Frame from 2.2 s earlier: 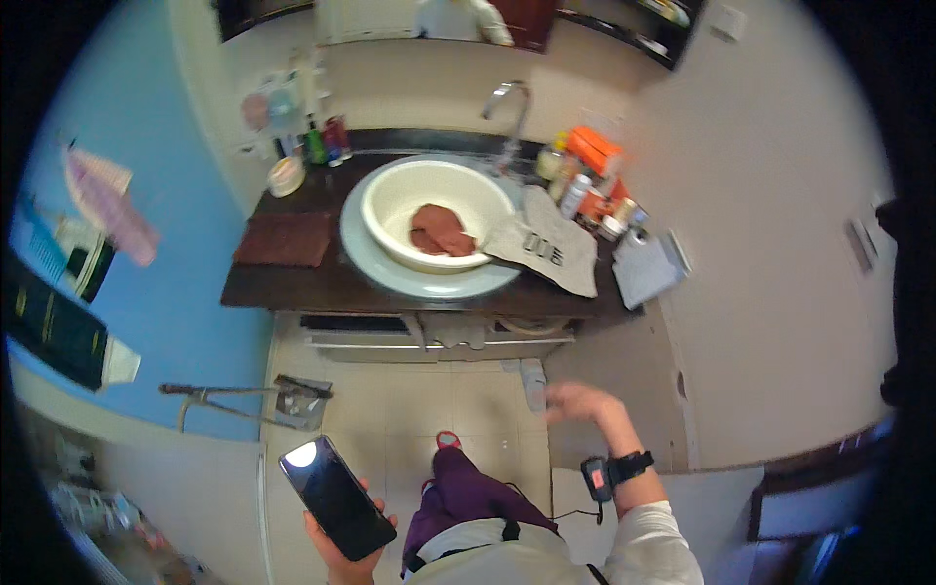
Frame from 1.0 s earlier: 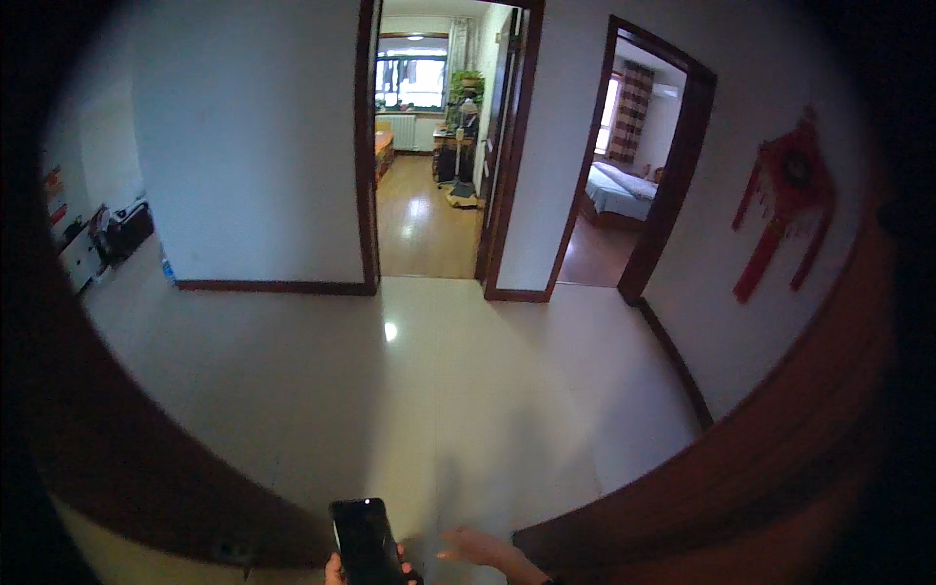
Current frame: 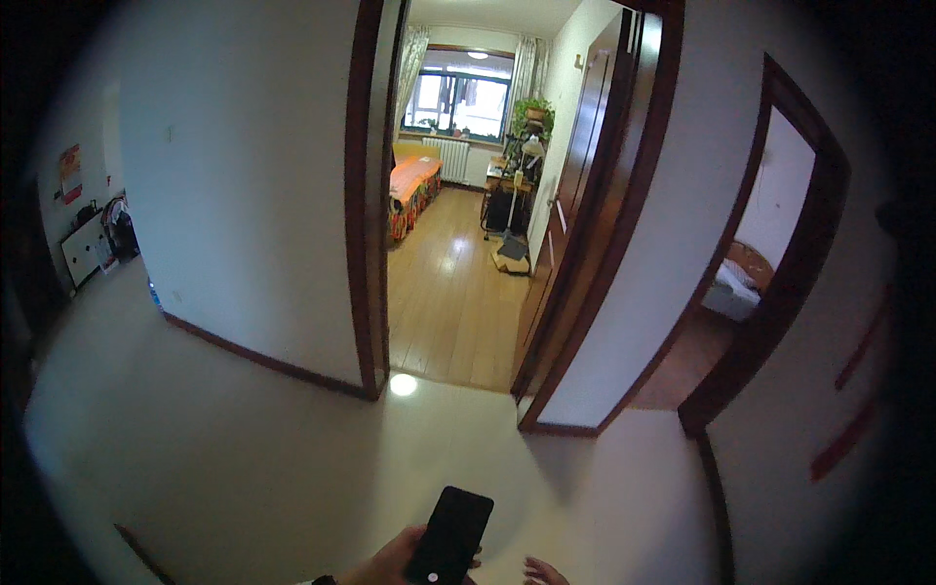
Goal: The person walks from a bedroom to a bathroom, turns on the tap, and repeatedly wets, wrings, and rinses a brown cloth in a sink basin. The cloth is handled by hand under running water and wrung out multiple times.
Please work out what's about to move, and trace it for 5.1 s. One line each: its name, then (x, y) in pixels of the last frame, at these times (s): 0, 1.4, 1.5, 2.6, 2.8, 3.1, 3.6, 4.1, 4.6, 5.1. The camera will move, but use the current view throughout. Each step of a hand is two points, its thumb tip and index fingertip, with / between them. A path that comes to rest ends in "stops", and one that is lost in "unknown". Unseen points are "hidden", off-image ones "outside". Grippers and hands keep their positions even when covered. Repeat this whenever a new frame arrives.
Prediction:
black smartphone: (449, 538) (469, 208) (464, 207) (466, 167) (451, 164) (457, 157) (477, 150) (484, 158) (496, 165) (496, 164)
left hand: (443, 540)/(471, 536) (469, 223)/(469, 232) (463, 222)/(463, 230) (461, 175)/(461, 181) (450, 172)/(446, 177) (456, 165)/(454, 169) (476, 158)/(474, 160) (482, 164)/(479, 166) (492, 172)/(494, 169) (476, 183)/(478, 182)
right hand: (526, 559)/(527, 546) (485, 215)/(481, 220) (475, 211)/(472, 217) (472, 172)/(470, 178) (471, 166)/(470, 172) (482, 171)/(482, 176) (490, 177)/(492, 181) (490, 175)/(495, 179) (482, 169)/(484, 173) (452, 168)/(451, 172)

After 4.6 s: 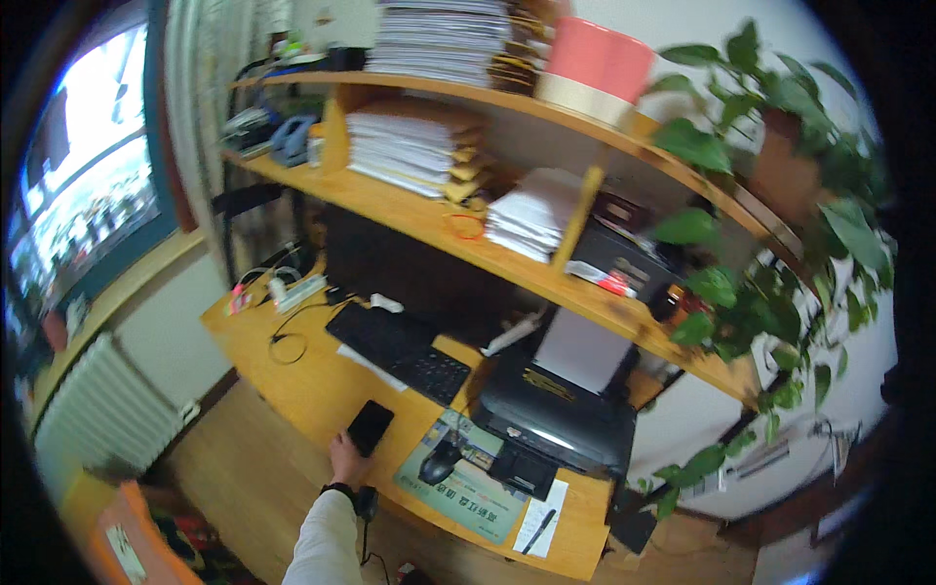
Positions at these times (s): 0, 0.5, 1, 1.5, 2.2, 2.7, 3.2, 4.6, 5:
left hand: (370, 455)/(344, 429) (398, 545)/(385, 532) outside outside outside (768, 542)/(766, 544) (815, 548)/(809, 551) unknown
right hand: outside/(580, 583) outside unknown

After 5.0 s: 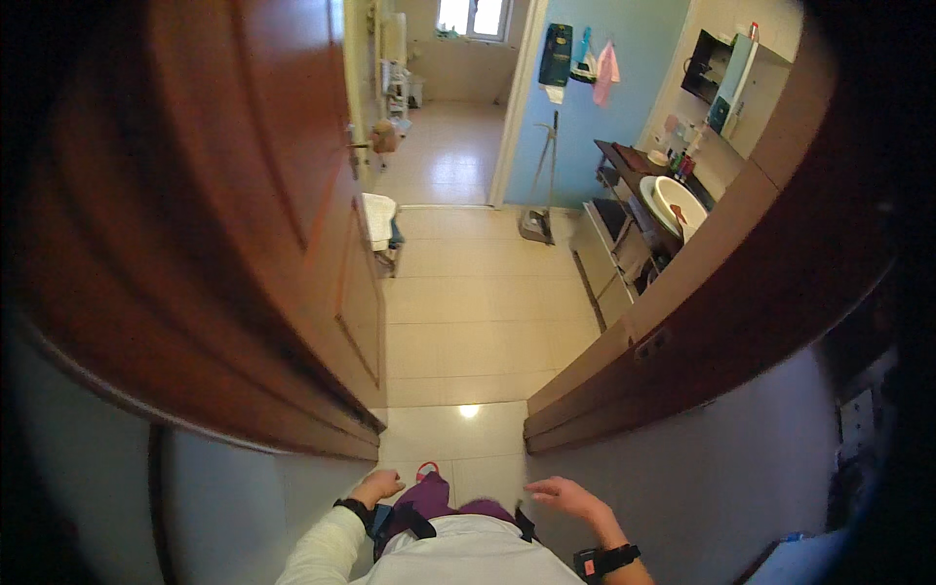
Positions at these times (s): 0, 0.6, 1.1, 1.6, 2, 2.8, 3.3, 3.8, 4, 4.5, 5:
reddish-brown cloth: (679, 214) (679, 214) (679, 214) (679, 214) (679, 214) (682, 230) (682, 229) (684, 205) (702, 199) (693, 215) (677, 236)
left hand: (405, 486)/(398, 477) (508, 287)/(507, 283) (445, 222)/(438, 219) (600, 201)/(602, 202) (643, 191)/(645, 191) (672, 220)/(681, 225) (680, 225)/(685, 229) (673, 193)/(678, 193) (682, 201)/(689, 198) (691, 199)/(691, 200) (660, 224)/(664, 229)
right hand: (534, 496)/(527, 488) (562, 282)/(557, 274) (594, 219)/(597, 221) (684, 219)/(682, 225) (728, 238)/(730, 247) (686, 236)/(691, 239) (682, 231)/(696, 231) (696, 209)/(697, 209) (710, 191)/(713, 188) (715, 232)/(714, 236) (684, 233)/(687, 237)

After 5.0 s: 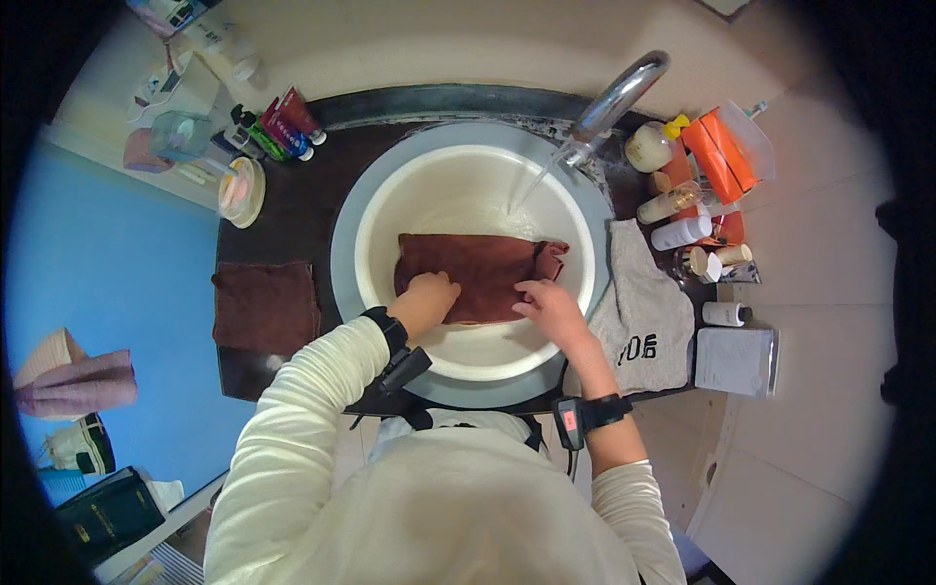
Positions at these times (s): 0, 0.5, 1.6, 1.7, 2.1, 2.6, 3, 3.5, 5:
reddish-brown cloth: (480, 275) (484, 281) (468, 198) (476, 212) (457, 272) (451, 249) (432, 237) (476, 261) (468, 277)
left hand: (440, 308)/(447, 295) (457, 265)/(463, 267) (378, 126)/(378, 118) (368, 143)/(361, 137) (445, 248)/(459, 266) (482, 280)/(487, 228) (464, 271)/(467, 218) (333, 195)/(374, 203) (450, 243)/(464, 241)
right hand: (518, 306)/(520, 287) (503, 287)/(499, 264) (597, 215)/(591, 217) (607, 207)/(598, 209) (444, 336)/(437, 326) (529, 259)/(512, 261) (509, 248)/(489, 242) (614, 208)/(598, 216) (495, 265)/(494, 248)

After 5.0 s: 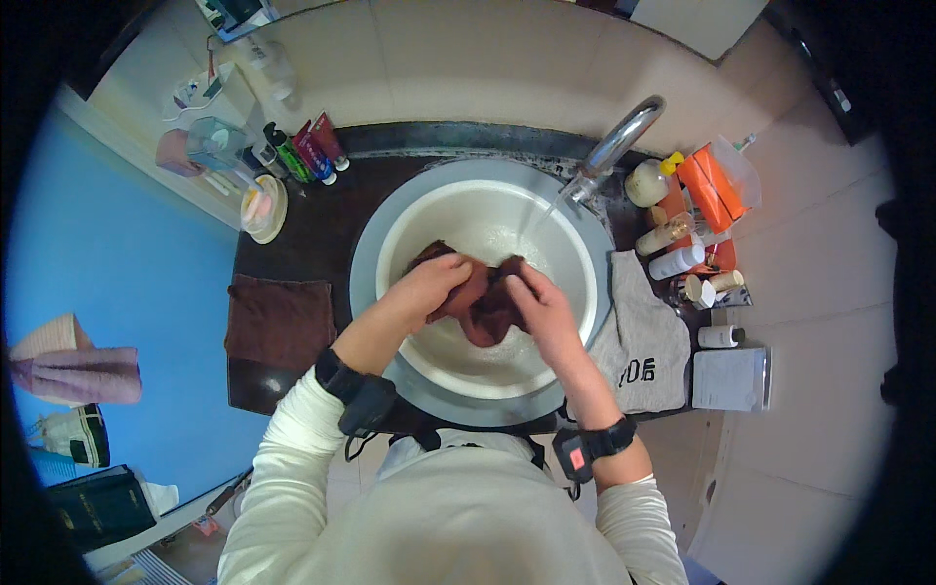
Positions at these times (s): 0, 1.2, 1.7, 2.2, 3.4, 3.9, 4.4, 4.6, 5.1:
reddish-brown cloth: (483, 300) (493, 320) (490, 290) (495, 271) (548, 246) (499, 251) (484, 311) (493, 310) (494, 280)
left hand: (467, 268)/(479, 267) (446, 302)/(448, 312) (422, 251)/(428, 255) (354, 195)/(367, 194) (467, 240)/(485, 227) (408, 208)/(405, 207) (405, 336)/(408, 330) (410, 319)/(411, 313) (479, 271)/(475, 240)
right hand: (508, 288)/(506, 274) (548, 312)/(544, 321) (567, 288)/(556, 291) (644, 291)/(633, 279) (633, 218)/(627, 199) (603, 241)/(600, 232) (527, 374)/(529, 364) (509, 370)/(509, 359) (505, 284)/(525, 258)

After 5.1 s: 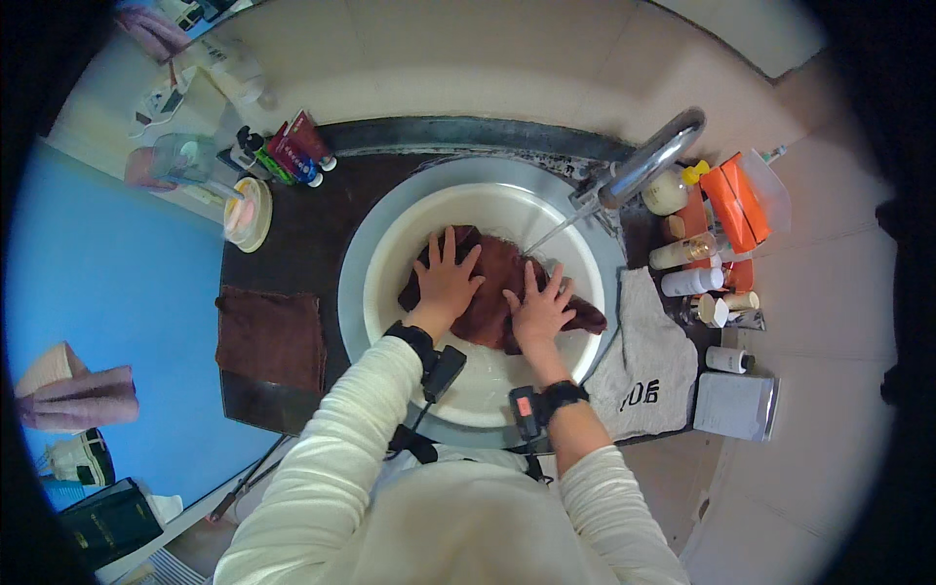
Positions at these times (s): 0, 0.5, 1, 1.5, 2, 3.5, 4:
reddish-brown cloth: (494, 290) (482, 287) (450, 281) (485, 289) (482, 296) (489, 304) (485, 292)
left hand: (479, 280)/(474, 247) (480, 295)/(480, 263) (440, 276)/(466, 271) (462, 276)/(455, 252) (474, 295)/(467, 280) (454, 265)/(451, 240) (465, 280)/(461, 249)
right hand: (507, 294)/(528, 266) (487, 297)/(498, 274) (440, 305)/(444, 288) (517, 290)/(529, 273) (496, 302)/(502, 279) (528, 288)/(548, 281) (493, 286)/(513, 263)

